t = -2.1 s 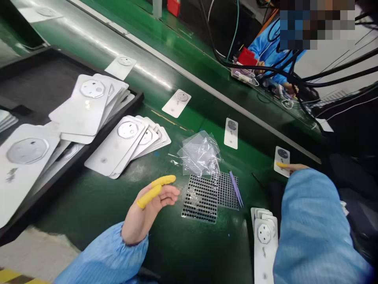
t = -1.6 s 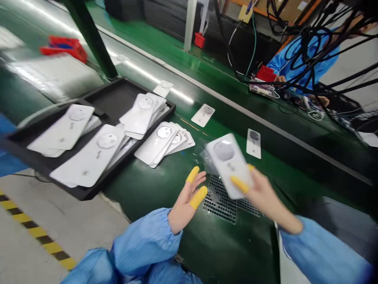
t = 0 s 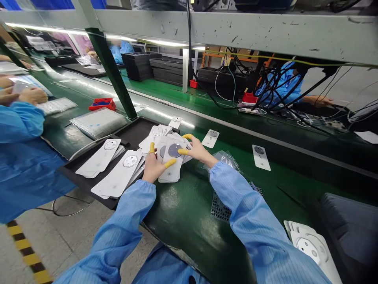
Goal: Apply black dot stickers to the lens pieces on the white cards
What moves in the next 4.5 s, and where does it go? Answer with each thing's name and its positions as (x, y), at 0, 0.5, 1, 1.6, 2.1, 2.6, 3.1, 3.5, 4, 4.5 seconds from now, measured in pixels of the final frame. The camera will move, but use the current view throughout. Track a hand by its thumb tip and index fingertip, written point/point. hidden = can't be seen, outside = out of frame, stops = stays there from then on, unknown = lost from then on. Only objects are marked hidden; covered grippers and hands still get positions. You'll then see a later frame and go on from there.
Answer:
stack of white cards: (171, 160) (163, 165) (166, 159) (131, 124) (133, 126) (135, 129) (138, 131) stops
white card with lens piece: (261, 157) (261, 157) (261, 157) (261, 157) (270, 160) (279, 163) (201, 147) (188, 157) (188, 161) (188, 165)
white card with lens piece: (210, 139) (210, 139) (210, 139) (210, 139) (210, 139) (210, 139) (210, 139) (228, 142) (226, 138) (192, 144)
right hand: (177, 151)/(180, 139) (164, 171)/(176, 144) (155, 167)/(164, 157) (204, 149)/(202, 146) unknown

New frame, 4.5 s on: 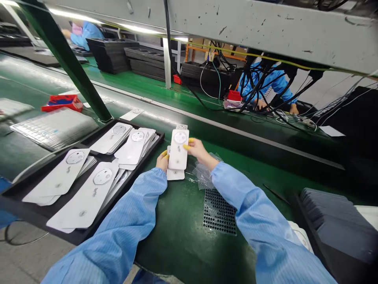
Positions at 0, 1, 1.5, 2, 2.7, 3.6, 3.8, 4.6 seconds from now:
white card with lens piece: (178, 149) hidden hidden hidden hidden (116, 137) stops
sheet of black dot stickers: (220, 211) (220, 211) (220, 211) (220, 211) (212, 224) (210, 224) (211, 220) (211, 220)
right hand: (183, 140)/(184, 139) (168, 173)/(168, 160) (225, 223)/(222, 201) (229, 243)/(228, 225) (219, 250)/(217, 240) (214, 235)/(210, 232) (217, 237)/(215, 232) (231, 234)/(231, 228)

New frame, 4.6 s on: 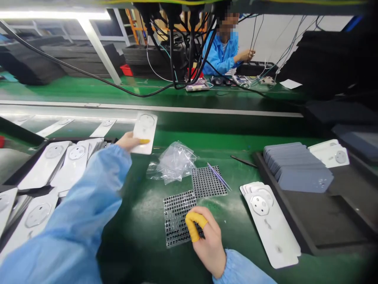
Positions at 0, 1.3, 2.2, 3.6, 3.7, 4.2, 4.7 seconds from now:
white card with lens piece: (144, 133) (184, 235) (150, 244) (166, 235) (167, 235) (178, 236) (178, 231)
sheet of black dot stickers: (181, 218) (181, 218) (181, 211) (188, 212) stops
left hand: (155, 137)/(151, 137) (185, 256)/(179, 218) (156, 232)/(158, 227) unknown
right hand: (192, 221)/(187, 217) (190, 245)/(182, 229) (186, 236)/(181, 224) (185, 238)/(183, 232) (188, 234)/(186, 228) (180, 246)/(174, 234) (177, 248)/(174, 224)

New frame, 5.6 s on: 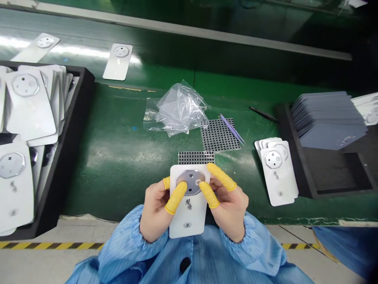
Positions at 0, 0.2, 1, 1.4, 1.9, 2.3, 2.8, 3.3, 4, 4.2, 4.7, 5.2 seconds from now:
white card with lens piece: (188, 200) (189, 209) (184, 199) (182, 203) (287, 175) (283, 171) stops
white card with lens piece: (118, 62) (118, 62) (118, 62) (118, 62) (118, 62) (118, 62) (118, 62) (118, 62) (118, 62) (118, 62) (128, 46) (186, 180)
sheet of black dot stickers: (197, 162) (197, 162) (197, 162) (197, 162) (197, 162) (197, 162) (189, 168) (185, 170) (186, 174) stops
left hand: (191, 190)/(193, 185) (194, 196)/(194, 189) (189, 189)/(188, 179) (184, 190)/(181, 182) (168, 182)/(164, 165) (169, 181)/(170, 169) (178, 185)/(177, 177) (180, 188)/(182, 180) (165, 185)/(164, 183) (138, 99)/(136, 96) (145, 50)/(141, 51) (192, 196)/(186, 178)
right hand: (200, 186)/(208, 171) (199, 188)/(204, 177) (195, 185)/(203, 169) (185, 188)/(191, 169) (283, 162)/(297, 145) (221, 181)/(219, 165) (195, 189)/(186, 179) (189, 187)/(179, 183) (185, 178)/(183, 175) (185, 180)/(182, 181) (195, 171)/(191, 172) (202, 175)/(196, 166)

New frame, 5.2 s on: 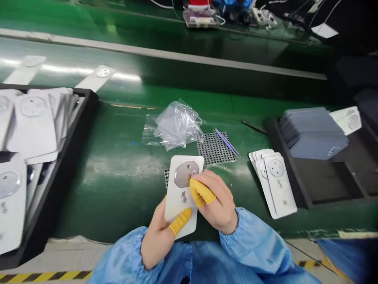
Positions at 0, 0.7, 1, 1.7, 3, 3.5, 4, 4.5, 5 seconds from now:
white card with lens piece: (183, 195) (177, 195) (175, 196) (175, 199) (173, 201) (175, 202) (174, 204) (173, 206) (167, 208)
left hand: (189, 211)/(184, 192) (176, 204)/(181, 184) (175, 207)/(183, 190) (176, 213)/(184, 206) (175, 211)/(180, 191) (176, 210)/(180, 192) (176, 208)/(181, 193) (175, 202)/(181, 191) (182, 205)/(180, 209)
right hand: (199, 189)/(193, 180) (186, 210)/(181, 192) (187, 215)/(182, 191) (190, 219)/(179, 196) (191, 219)/(181, 196) (195, 215)/(182, 191) (191, 215)/(182, 198) (196, 194)/(199, 170) (187, 200)/(189, 181)

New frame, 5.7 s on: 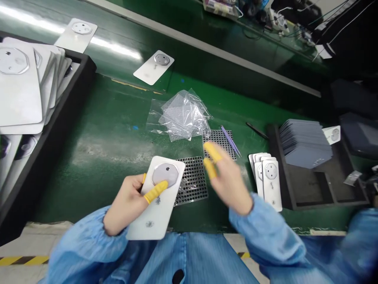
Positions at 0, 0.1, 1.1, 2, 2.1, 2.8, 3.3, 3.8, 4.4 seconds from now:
white card with lens piece: (157, 197) (143, 186) (141, 180) (142, 180) (143, 180) (144, 179) (146, 179) (142, 180) (143, 181)
purple tweezers: (230, 140) (228, 137) (158, 167) (157, 164) (159, 164) (159, 166) (158, 165) (152, 156) (223, 138)
left hand: (169, 183)/(165, 185) (157, 176)/(151, 168) (143, 184)/(139, 174) (142, 184)/(141, 180) (143, 185)/(139, 186) (141, 186)/(143, 175) (138, 189)/(145, 181) (141, 187)/(145, 178) (142, 186)/(146, 179)
right hand: (208, 160)/(207, 144) (222, 142)/(224, 133) (165, 170)/(157, 167) (170, 168)/(156, 166) (172, 167)/(158, 166) (166, 172)/(155, 168) (166, 173)/(151, 167) (173, 162)/(152, 160) (224, 146)/(218, 132)

